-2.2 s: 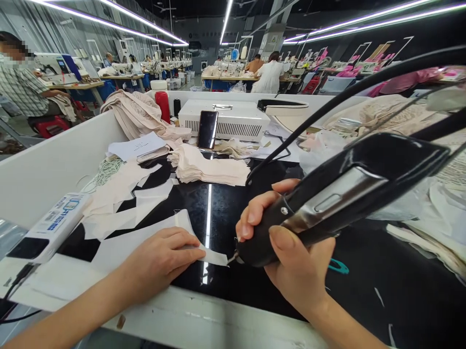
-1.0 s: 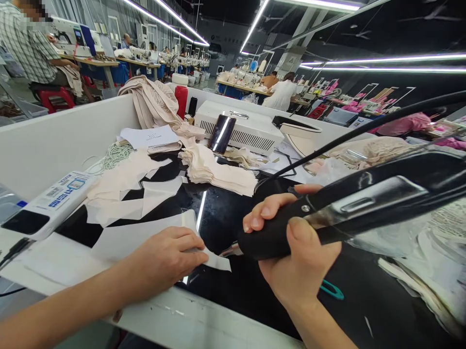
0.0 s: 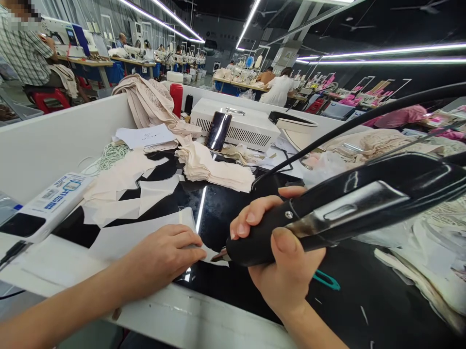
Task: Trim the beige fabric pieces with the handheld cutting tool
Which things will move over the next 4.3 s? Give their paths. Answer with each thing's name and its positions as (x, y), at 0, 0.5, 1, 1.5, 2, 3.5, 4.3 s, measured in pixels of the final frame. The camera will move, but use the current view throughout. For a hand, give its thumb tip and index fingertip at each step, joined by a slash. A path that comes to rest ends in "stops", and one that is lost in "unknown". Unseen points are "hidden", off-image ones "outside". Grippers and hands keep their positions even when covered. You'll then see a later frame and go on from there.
black handheld cutting tool: (346, 208) (365, 218) (353, 212) (341, 198) (308, 193) (284, 186) (289, 202)
beige fabric piece: (154, 238) (154, 239) (158, 237) (192, 263) (191, 266) (178, 265) (177, 270)
left hand: (196, 256)/(207, 258) (196, 254)/(205, 259) (193, 250)/(204, 246) (190, 258)/(194, 266) (211, 247)/(223, 232) (195, 249)/(211, 232) (196, 249)/(211, 233)
right hand: (274, 223)/(283, 194) (287, 220)/(299, 198) (281, 219)/(294, 194) (284, 201)/(300, 185) (265, 199)/(274, 188) (251, 192)/(262, 187) (242, 209)/(257, 194)

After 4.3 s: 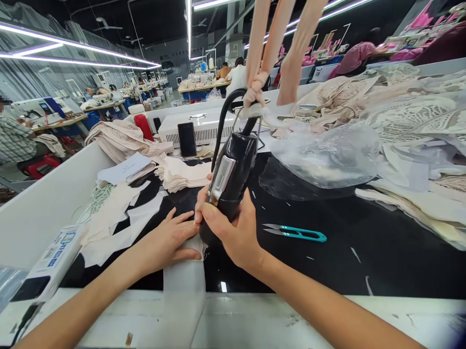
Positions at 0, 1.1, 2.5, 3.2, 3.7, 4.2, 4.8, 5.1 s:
black handheld cutting tool: (229, 184) (263, 176) (248, 154) (257, 156) (253, 164) (251, 166) (241, 173) (240, 180)
beige fabric piece: (183, 281) (186, 262) (192, 268) (191, 268) (188, 268) stops
left hand: (197, 255)/(207, 235) (179, 241)/(201, 238) (189, 243)/(199, 241) (189, 244)/(199, 240) (187, 244)/(196, 242) (195, 255)/(204, 254) (189, 259)/(201, 254) (188, 259)/(202, 255)
right hand: (192, 204)/(208, 187) (203, 203)/(219, 181) (185, 175)/(199, 159) (191, 178)/(203, 161) (193, 181)/(206, 165) (194, 190)/(211, 171) (195, 194)/(210, 179) (196, 202)/(212, 187)

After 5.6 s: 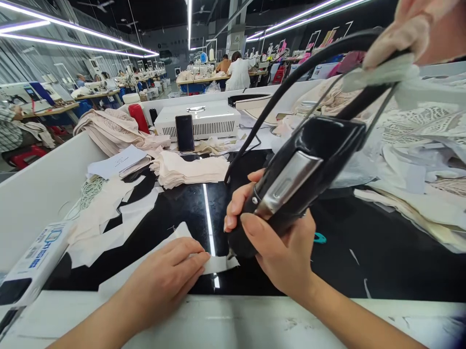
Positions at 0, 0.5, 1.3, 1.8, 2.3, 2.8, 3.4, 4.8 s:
black handheld cutting tool: (295, 182) (292, 184) (265, 178) (292, 165) (329, 147) stops
beige fabric piece: (164, 258) (164, 260) (158, 261) (183, 260) (181, 247) (193, 163) (183, 165) (189, 168)
beige fabric piece: (116, 234) (116, 234) (116, 234) (116, 234) (116, 234) (116, 234) (119, 227) (141, 251)
left hand: (202, 267)/(211, 262) (199, 274)/(213, 267) (202, 274)/(217, 268) (211, 250)/(207, 248) (196, 193)/(199, 196) (182, 143)/(178, 139) (139, 193)/(124, 208) (165, 209)/(165, 213)
right hand: (230, 209)/(253, 191) (229, 210)/(252, 188) (205, 203)/(225, 180) unknown

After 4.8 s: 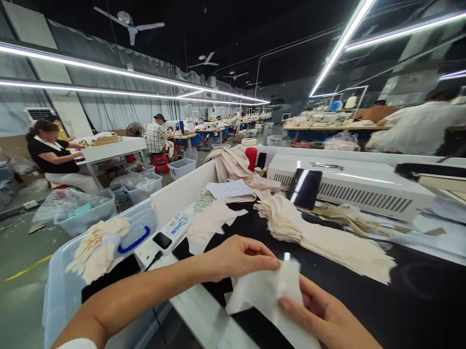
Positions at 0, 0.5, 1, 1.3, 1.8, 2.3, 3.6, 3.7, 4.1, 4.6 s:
beige fabric piece: (269, 294) (266, 288) (266, 305) (274, 311) (287, 315) (308, 276) (295, 312) stops
left hand: (287, 267)/(277, 268) (280, 253)/(273, 264) (286, 271)/(277, 276) (287, 270)/(271, 278) (297, 272)/(277, 278) (302, 269)/(296, 274) outside outside outside outside

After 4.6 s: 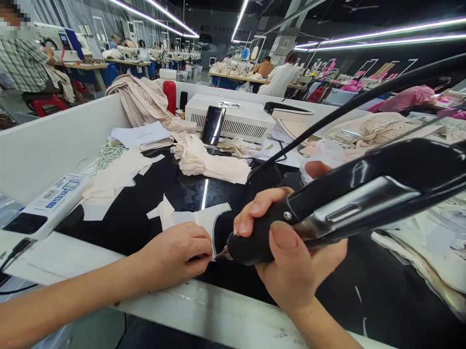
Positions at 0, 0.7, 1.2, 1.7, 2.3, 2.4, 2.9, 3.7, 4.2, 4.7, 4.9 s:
black handheld cutting tool: hidden hidden hidden hidden hidden hidden hidden hidden hidden (400, 182) (369, 177)
beige fabric piece: (191, 222) (189, 221) (188, 222) (187, 224) (186, 223) (185, 223) (185, 224) (186, 223) (187, 225) (189, 245) (188, 251)
left hand: (207, 253)/(208, 264) (208, 244)/(210, 254) (201, 253)/(214, 259) (198, 254)/(210, 251) (197, 255)/(209, 253) (198, 255)/(209, 256) (198, 257)/(208, 254) (200, 257)/(208, 254) (194, 256)/(209, 255) (190, 272)/(211, 278) (213, 250)/(226, 251)
right hand: (270, 215)/(305, 175) (262, 222)/(299, 181) (266, 223)/(306, 183) (265, 220)/(315, 182) (264, 218)/(301, 185) (264, 218)/(303, 186) (268, 215)/(304, 182) (260, 210)/(296, 184) (259, 221)/(294, 190) (302, 183)/(337, 179) (284, 179)/(320, 175)

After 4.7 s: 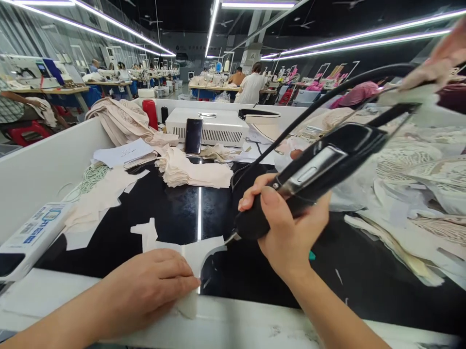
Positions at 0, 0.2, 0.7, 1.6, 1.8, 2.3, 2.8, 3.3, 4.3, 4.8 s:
black handheld cutting tool: (309, 176) (294, 175) (283, 177) (278, 176) (290, 176) (296, 179) (296, 186) (312, 188) (291, 176) (297, 181)
left hand: (181, 285)/(202, 288) (202, 258)/(216, 257) (209, 251)/(217, 241) (210, 252)/(217, 240) (210, 253)/(216, 240) (211, 251)/(217, 240) (192, 245)/(212, 245) (186, 260)/(205, 254) (199, 253)/(205, 254) (195, 254)/(206, 256)
right hand: (258, 184)/(286, 176) (247, 181)/(276, 174) (241, 186)/(266, 171) (240, 183)/(266, 170) (245, 182)/(269, 171) (247, 187)/(270, 174) (246, 195)/(275, 179) (259, 198)/(284, 190) (246, 184)/(275, 157) (249, 190)/(274, 164)

